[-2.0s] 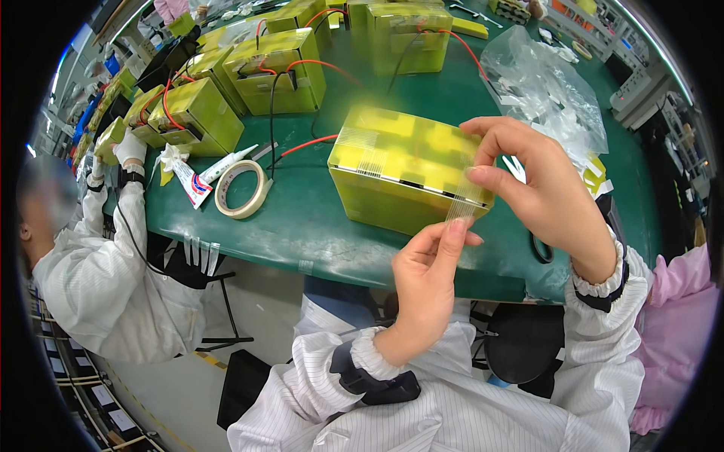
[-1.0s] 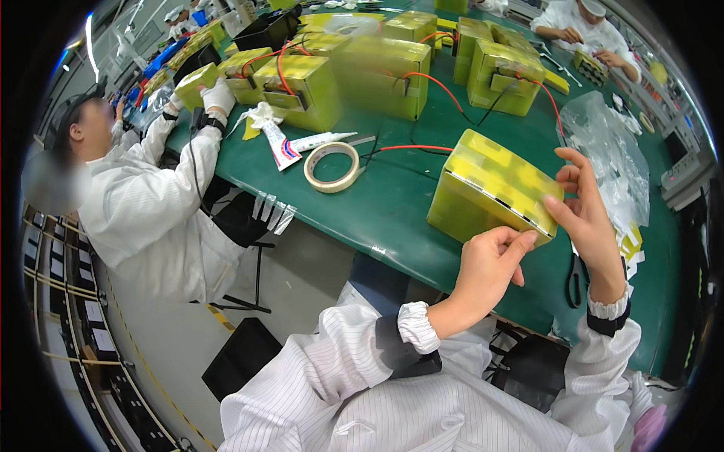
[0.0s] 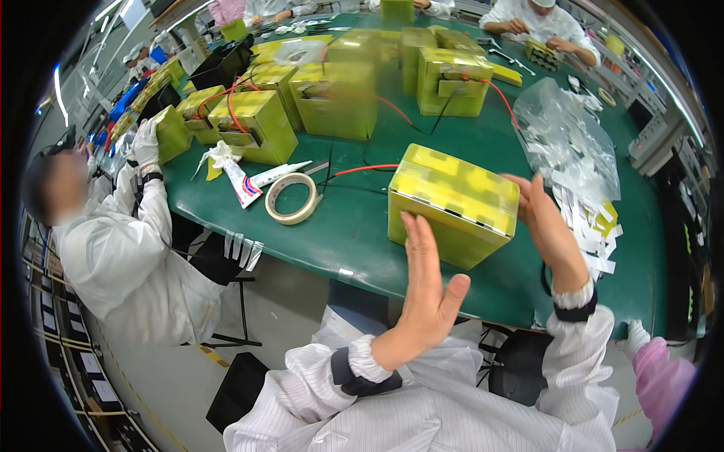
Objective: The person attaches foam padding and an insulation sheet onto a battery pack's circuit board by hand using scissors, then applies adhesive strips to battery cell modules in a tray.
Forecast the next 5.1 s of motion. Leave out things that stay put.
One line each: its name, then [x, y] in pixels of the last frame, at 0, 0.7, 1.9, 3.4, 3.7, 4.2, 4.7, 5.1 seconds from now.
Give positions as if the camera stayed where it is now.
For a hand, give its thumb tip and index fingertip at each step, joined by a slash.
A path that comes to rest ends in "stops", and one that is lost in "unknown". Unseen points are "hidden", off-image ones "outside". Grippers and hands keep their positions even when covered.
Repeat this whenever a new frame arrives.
yellow battery pack with red and black wires: [452, 206] [411, 199] [445, 191] [447, 189] [440, 198] stops
left hand: [469, 278]/[415, 216] [435, 267]/[349, 214] [404, 235]/[384, 167] [348, 147]/[408, 154] [439, 317]/[418, 265] [439, 307]/[447, 284] [440, 305]/[449, 284] [436, 311]/[448, 289]
right hand: [529, 175]/[498, 177] [505, 183]/[471, 194] [460, 244]/[468, 197] [569, 179]/[506, 176] [487, 277]/[497, 240] [479, 280]/[488, 248] [507, 163]/[494, 112] [491, 194]/[509, 124]

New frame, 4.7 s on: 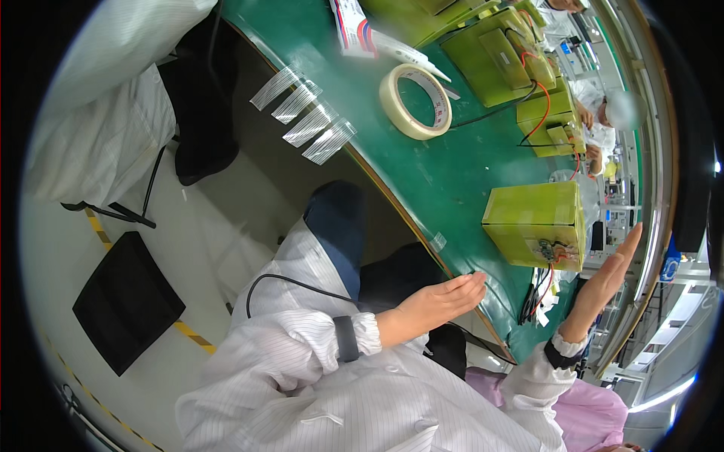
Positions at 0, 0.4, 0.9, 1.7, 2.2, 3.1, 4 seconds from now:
yellow battery pack with red and black wires: [536, 225] [536, 225] [524, 213] [538, 227] [537, 219] [530, 193] [539, 197]
left hand: [456, 295]/[482, 285] [449, 299]/[478, 288] [518, 332]/[534, 254] [540, 196]/[511, 172] [508, 261]/[505, 218] [496, 223]/[497, 169] [515, 216]/[526, 158]
right hand: [599, 249]/[609, 214] [575, 255]/[609, 227] [593, 251]/[560, 221] [562, 290]/[527, 257] [490, 278]/[512, 258] [462, 266]/[494, 243] [545, 228]/[554, 212]

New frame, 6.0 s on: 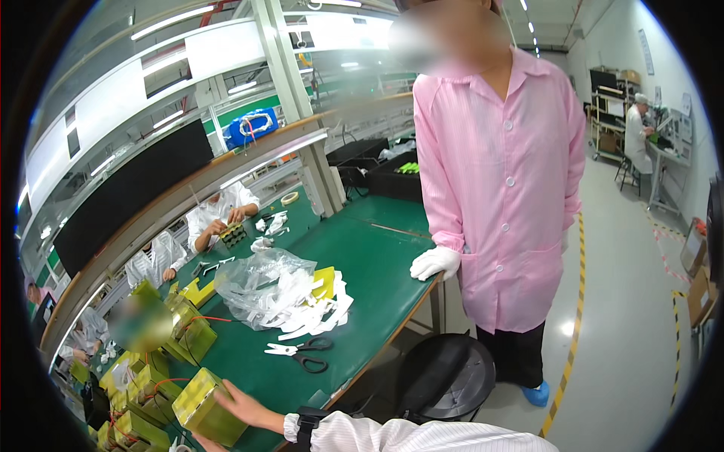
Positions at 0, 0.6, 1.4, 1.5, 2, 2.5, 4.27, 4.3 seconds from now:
yellow battery pack with red and black wires: [210, 409] [217, 407] [222, 400] [223, 398] [223, 399] [216, 393] stops
left hand: [212, 414]/[205, 406] [234, 433]/[214, 429] [244, 434]/[215, 428] [244, 434]/[216, 428] [169, 410]/[188, 399] [218, 447]/[233, 418] [219, 424]/[217, 415] [218, 428]/[217, 420]
right hand: [228, 376]/[241, 359] [247, 423]/[248, 392] [255, 371]/[257, 364] [250, 376]/[251, 367] [232, 413]/[238, 397] [233, 329]/[219, 359] [273, 353]/[278, 342] [266, 360]/[267, 345]

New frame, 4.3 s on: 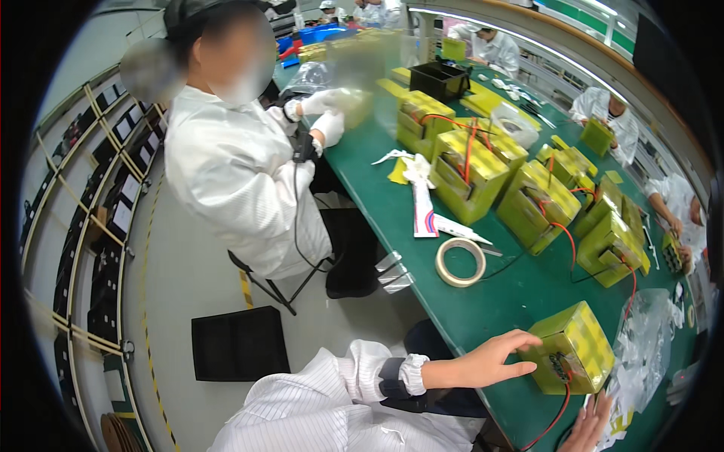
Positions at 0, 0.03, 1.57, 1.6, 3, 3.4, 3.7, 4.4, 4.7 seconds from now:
left hand: [541, 368]/[547, 346] [538, 369]/[543, 351] [474, 74]/[465, 82] [486, 85]/[477, 91] [504, 174]/[496, 172] [522, 128]/[500, 125] [509, 100]/[491, 103] [583, 134]/[572, 138] [533, 98]/[523, 104]
right hand: [597, 416]/[601, 401] [595, 424]/[606, 405] outside outside outside outside/[469, 442] [477, 435]/[472, 424] [496, 419]/[492, 409] [489, 431]/[485, 421]

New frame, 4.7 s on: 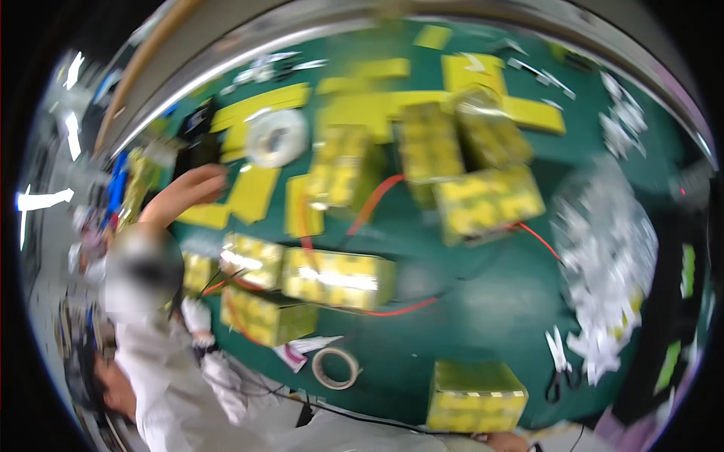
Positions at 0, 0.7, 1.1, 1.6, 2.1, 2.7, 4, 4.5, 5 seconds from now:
black plastic bin: [198, 156] [198, 156] [179, 177] [179, 189] [201, 212] [197, 220] stops
black U-shaped foam strip: hidden hidden hidden hidden hidden [210, 233] outside outside outside
left hand: [216, 181]/[225, 178] [142, 213]/[150, 211] [198, 185]/[183, 179] [213, 205]/[205, 201] [217, 228]/[220, 219] [211, 226]/[210, 219] outside outside/[429, 450] outside/[431, 446]
right hand: [466, 424]/[460, 414] [486, 433]/[481, 418] [465, 434]/[464, 418] [456, 424]/[455, 409] [455, 425]/[451, 413] [454, 423]/[449, 414] [461, 444]/[458, 431] outside outside

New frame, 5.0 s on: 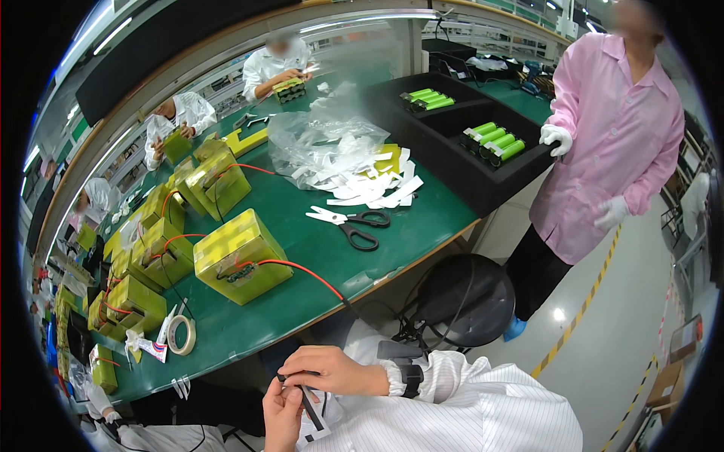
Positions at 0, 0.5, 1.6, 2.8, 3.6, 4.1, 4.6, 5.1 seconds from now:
black U-shaped foam strip: [309, 409] [325, 392] [318, 376] [238, 365] [278, 320] [282, 315] [277, 317] [269, 286]
white foam backing paper: hidden hidden [316, 351] [381, 161] hidden hidden hidden hidden
left hand: [296, 385]/[296, 371] [320, 371]/[324, 358] [311, 360]/[318, 348] [218, 367]/[204, 360] [264, 330]/[252, 326] [263, 322]/[254, 318] [262, 324]/[253, 321] [253, 294]/[243, 294]
right hand: [294, 381]/[284, 370] [319, 359]/[314, 352] [311, 344]/[307, 341] [379, 167]/[384, 154] [311, 267]/[312, 252] [282, 251]/[268, 241] [305, 265]/[286, 265] [246, 245]/[246, 240]

